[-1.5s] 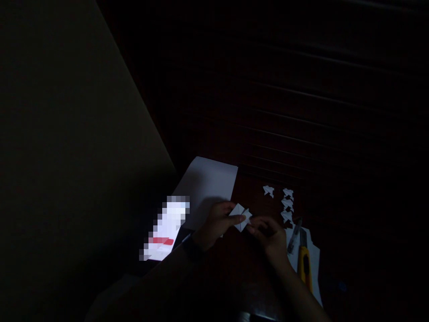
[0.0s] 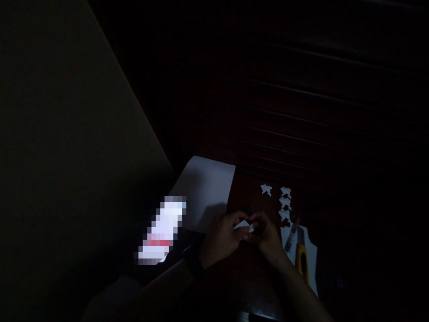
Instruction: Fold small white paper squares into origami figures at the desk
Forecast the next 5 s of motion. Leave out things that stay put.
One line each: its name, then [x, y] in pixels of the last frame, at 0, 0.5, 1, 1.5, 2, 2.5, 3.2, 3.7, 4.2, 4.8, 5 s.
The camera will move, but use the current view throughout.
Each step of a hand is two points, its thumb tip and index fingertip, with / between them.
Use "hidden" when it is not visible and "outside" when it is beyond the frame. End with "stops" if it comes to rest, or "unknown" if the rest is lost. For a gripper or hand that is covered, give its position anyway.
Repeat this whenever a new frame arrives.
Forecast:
left hand: [249, 227]/[252, 221] [249, 225]/[248, 227] [255, 234]/[253, 229] [251, 231]/[252, 231] [245, 220]/[246, 216] [247, 221]/[247, 223] [249, 222]/[249, 218] [248, 224]/[249, 220] [252, 235]/[249, 212] [245, 228]/[246, 213] [245, 228]/[247, 214]
right hand: [245, 234]/[252, 221] [246, 237]/[251, 222] [245, 239]/[248, 222] [247, 238]/[243, 223] [243, 233]/[248, 216] [246, 231]/[250, 217] [254, 221]/[260, 210] [253, 227]/[256, 213] [257, 221]/[259, 215] [252, 223]/[254, 211] [253, 224]/[252, 216]

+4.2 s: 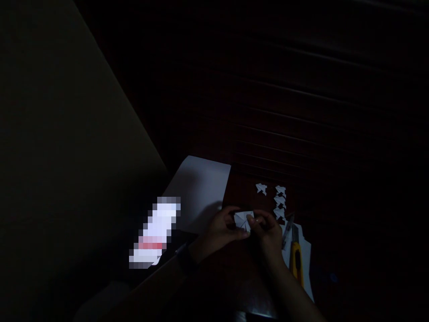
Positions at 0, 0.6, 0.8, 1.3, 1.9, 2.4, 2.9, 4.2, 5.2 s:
partly folded white origami paper: [243, 221] [240, 223] [240, 224] [242, 224] [239, 224] [236, 222] [236, 221] [236, 224] [236, 226]
left hand: [247, 234]/[244, 211] [240, 226]/[241, 212] [240, 227]/[242, 213] [241, 226]/[240, 211] [240, 228]/[240, 210] [241, 225]/[241, 212] [241, 223]/[241, 215] [245, 230]/[247, 225] [242, 227]/[240, 220]
right hand: [252, 219]/[254, 213] [247, 222]/[248, 210] [248, 223]/[247, 214] [249, 221]/[251, 220] [248, 225]/[245, 223] [246, 225]/[243, 223] [248, 224]/[244, 224] [249, 224]/[246, 226] [247, 223]/[246, 227]

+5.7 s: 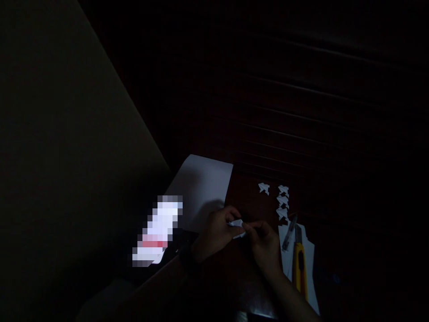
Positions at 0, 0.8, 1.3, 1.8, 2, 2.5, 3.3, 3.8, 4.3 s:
left hand: [244, 229]/[242, 219] [243, 219]/[241, 220] [242, 218]/[239, 219] [244, 223]/[243, 214] [243, 224]/[242, 215] [243, 225]/[242, 216] stops
right hand: [248, 226]/[247, 229] [245, 227]/[248, 218] [245, 227]/[248, 218] [249, 224]/[250, 215] [248, 224]/[251, 214] [249, 225]/[250, 216] [249, 224]/[250, 218] [247, 227]/[248, 222] [247, 227]/[246, 220]

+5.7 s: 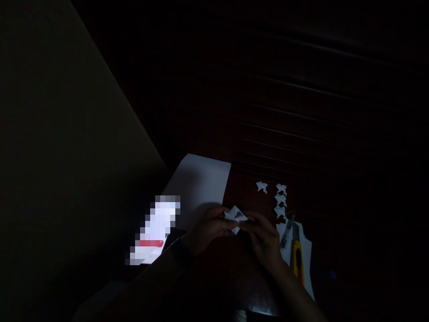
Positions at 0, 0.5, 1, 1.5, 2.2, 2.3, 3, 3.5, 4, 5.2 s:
partly folded white origami paper: [235, 219] [235, 220] [235, 219] [237, 219] [235, 224] [235, 224] [233, 225] [234, 222] [237, 225] [235, 237]
right hand: [249, 230]/[241, 226] [249, 229]/[240, 226] [244, 223]/[244, 224] [244, 224]/[248, 224] [243, 229]/[249, 230] [243, 229]/[249, 228] [244, 224]/[248, 221] [251, 220]/[245, 224] [245, 224]/[242, 235] [238, 236]/[240, 248]

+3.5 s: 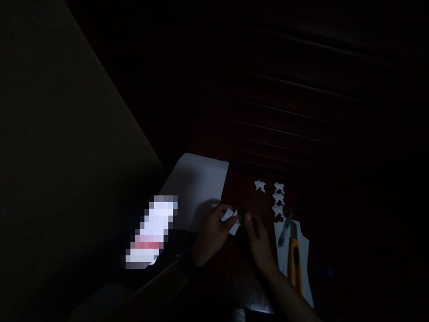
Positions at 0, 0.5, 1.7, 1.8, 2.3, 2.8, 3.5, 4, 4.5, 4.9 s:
partly folded white origami paper: [232, 221] [235, 224] [233, 236] [233, 237] [234, 240] [242, 260] outside outside outside outside
left hand: [236, 216]/[235, 209] [237, 215]/[238, 213] [240, 224]/[239, 219] [240, 224]/[239, 218] [240, 227]/[238, 214] [239, 248]/[244, 244] outside outside outside outside
right hand: [248, 219]/[243, 223] [242, 223]/[240, 234] [235, 235]/[237, 247] [236, 236]/[238, 249] [234, 241]/[238, 254] [245, 261]/[246, 286] outside outside outside outside

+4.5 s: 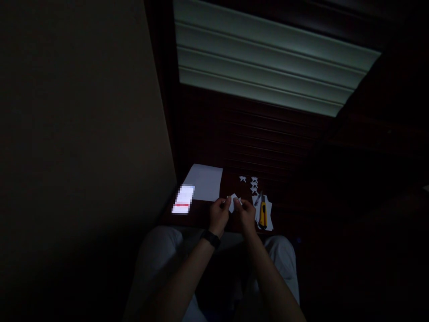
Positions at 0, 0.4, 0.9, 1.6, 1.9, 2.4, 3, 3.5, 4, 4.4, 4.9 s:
left hand: [231, 199]/[232, 204] [235, 200]/[236, 198] [234, 204]/[235, 205] [236, 201]/[237, 198] [236, 202]/[237, 199] [236, 206]/[236, 202] [237, 209]/[237, 205] stops
right hand: [238, 201]/[236, 203] [244, 197]/[240, 202] [239, 203]/[238, 198] [241, 201]/[239, 196] [242, 203]/[240, 198] [242, 207]/[241, 202] [241, 211]/[241, 207] [241, 209]/[241, 206] [241, 208]/[241, 204] [240, 211]/[241, 208] [240, 212]/[241, 210]

